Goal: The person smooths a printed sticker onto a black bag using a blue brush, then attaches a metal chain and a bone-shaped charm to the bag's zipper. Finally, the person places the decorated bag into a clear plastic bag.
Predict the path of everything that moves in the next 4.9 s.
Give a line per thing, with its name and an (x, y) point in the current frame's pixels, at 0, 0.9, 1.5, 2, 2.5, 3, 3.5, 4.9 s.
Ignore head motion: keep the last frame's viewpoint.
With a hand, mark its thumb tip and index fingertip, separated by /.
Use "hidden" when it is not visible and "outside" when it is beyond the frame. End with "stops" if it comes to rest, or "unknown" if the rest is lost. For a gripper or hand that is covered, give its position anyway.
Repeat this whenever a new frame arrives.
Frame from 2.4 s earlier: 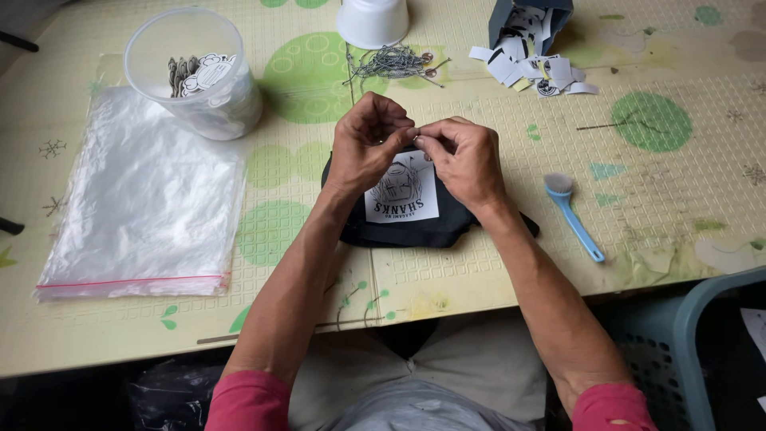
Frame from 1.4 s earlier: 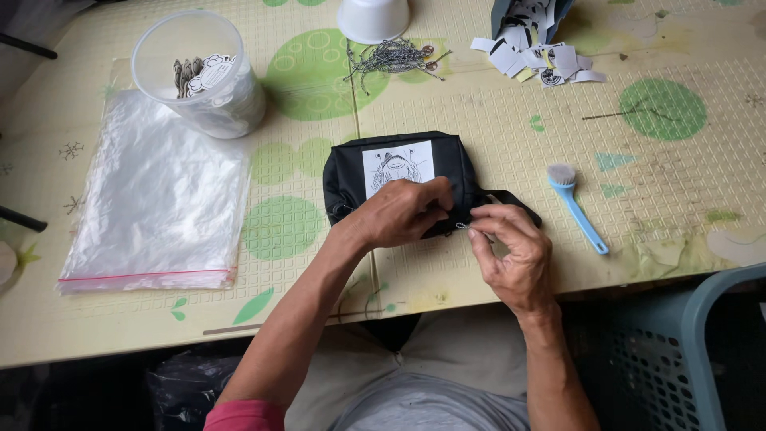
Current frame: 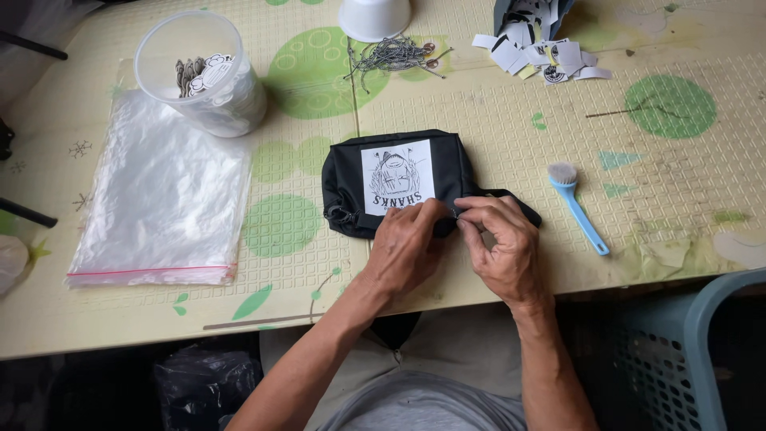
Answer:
small metal ball chain: (456, 213) (450, 214) hidden hidden hidden (449, 219) (441, 226) hidden
left hand: (437, 239)/(440, 218) (429, 236)/(429, 225) (429, 240)/(448, 226) (446, 238)/(445, 209) (446, 233)/(446, 215) (435, 220)/(424, 205) (435, 217)/(423, 204) (439, 230)/(441, 207)
right hand: (461, 214)/(458, 222) (454, 217)/(458, 225) (455, 220)/(454, 226) (455, 224)/(457, 230) (454, 218)/(455, 225) (455, 220)/(454, 227) (447, 226)/(448, 233) (450, 225)/(447, 233)

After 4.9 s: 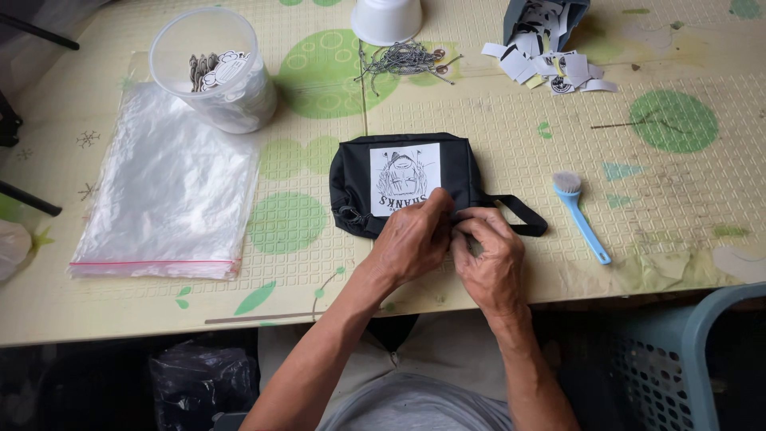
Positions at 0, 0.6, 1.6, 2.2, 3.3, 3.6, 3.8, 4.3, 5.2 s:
small metal ball chain: hidden (454, 220) (450, 220) (453, 221) (455, 219) (446, 215) (446, 218) (441, 219) (439, 216)
left hand: (445, 233)/(449, 210) (443, 228)/(444, 209) (444, 227)/(438, 204) (432, 233)/(439, 216) (445, 233)/(449, 220) (433, 218)/(430, 200) (435, 215)/(432, 205) stops
right hand: (458, 228)/(454, 236) (462, 217)/(458, 221) (454, 217)/(451, 216) (459, 216)/(458, 222) (458, 215)/(458, 221) (453, 210)/(452, 216) (451, 214)/(451, 220) (444, 216)/(443, 222) (439, 216)/(440, 222)

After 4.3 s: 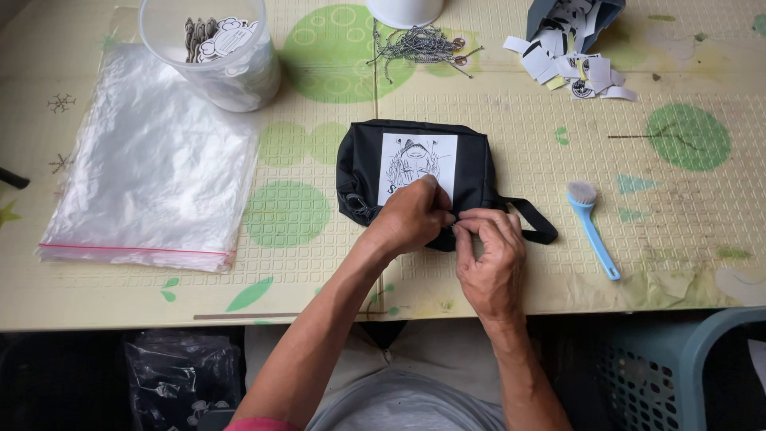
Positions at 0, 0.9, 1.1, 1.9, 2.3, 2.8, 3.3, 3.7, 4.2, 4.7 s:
left hand: (447, 216)/(445, 209) (443, 217)/(447, 213) (441, 219)/(447, 214) (441, 219)/(448, 215) (439, 215)/(446, 209) (444, 232)/(452, 216) (449, 215)/(456, 212) (447, 211)/(453, 213) (445, 215)/(445, 205) (215, 30)/(203, 29)

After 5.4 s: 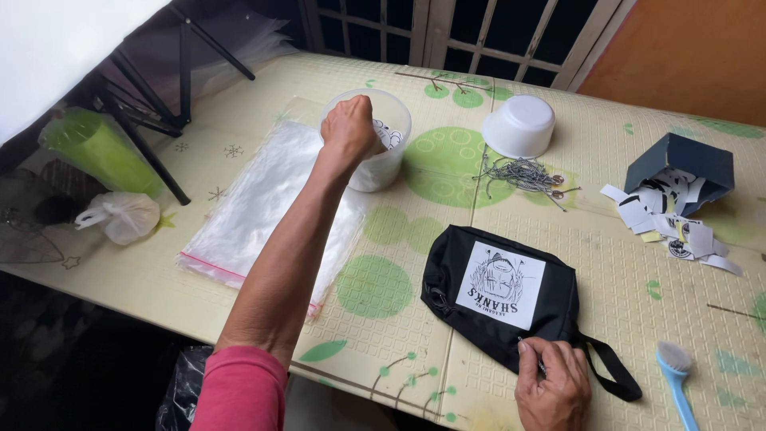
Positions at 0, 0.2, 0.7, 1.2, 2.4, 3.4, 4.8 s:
small metal ball chain: (521, 340) (523, 341) (525, 337) (542, 341) stops
white bone-shaped charm tag: hidden (379, 126) (454, 194) (519, 321) (526, 337) stops
left hand: (370, 144)/(363, 121) (384, 151)/(360, 114) (466, 204)/(458, 191) (520, 325)/(518, 325) (530, 364)/(514, 347) (536, 356)/(533, 346) (532, 341)/(534, 339)
right hand: (528, 340)/(525, 349) (527, 342)/(527, 346) (531, 341)/(526, 350) (547, 344)/(540, 351) stops

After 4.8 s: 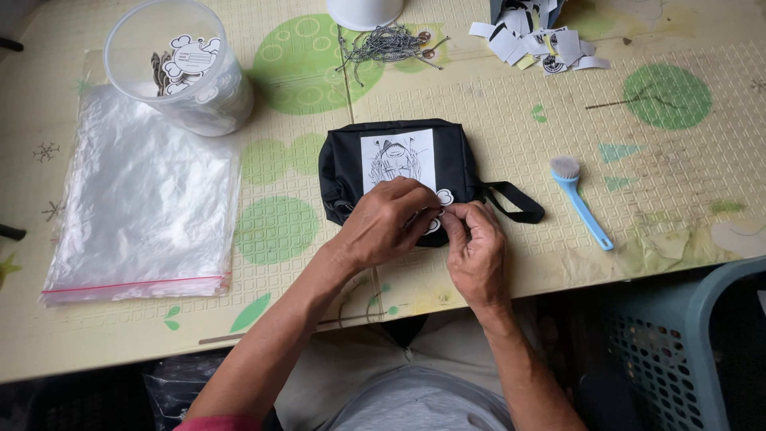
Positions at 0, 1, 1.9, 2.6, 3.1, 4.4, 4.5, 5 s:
right hand: (446, 210)/(444, 215) (446, 210)/(447, 203) (443, 199)/(440, 204) (456, 204)/(449, 199) (457, 211)/(447, 207) (452, 211)/(443, 208) (451, 213)/(442, 210) (446, 216)/(442, 218)

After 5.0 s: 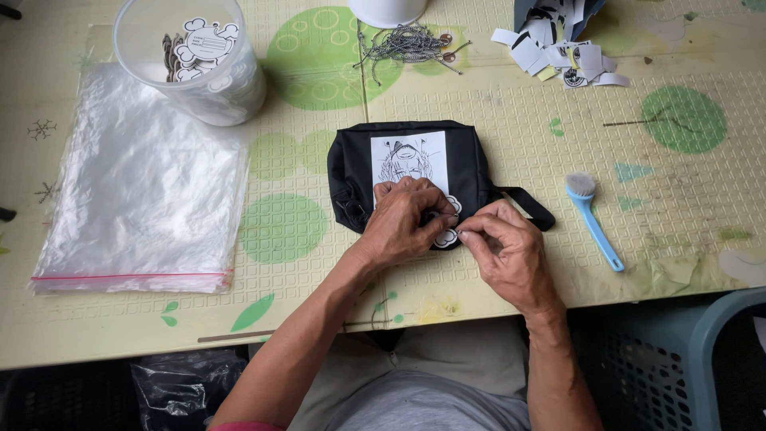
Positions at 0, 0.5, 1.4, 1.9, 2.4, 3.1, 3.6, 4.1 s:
left hand: (450, 225)/(447, 221) (449, 222)/(447, 219) (445, 212)/(453, 213) (447, 214)/(448, 212) (446, 211)/(440, 212) (445, 211)/(440, 207) (448, 214)/(446, 210) (451, 211)/(447, 208)
right hand: (463, 229)/(458, 230) (461, 225)/(465, 227) (459, 222)/(463, 226) (460, 221)/(460, 220) (469, 218)/(464, 220) (476, 237)/(469, 235) (480, 216)/(474, 216) (462, 221)/(460, 211)

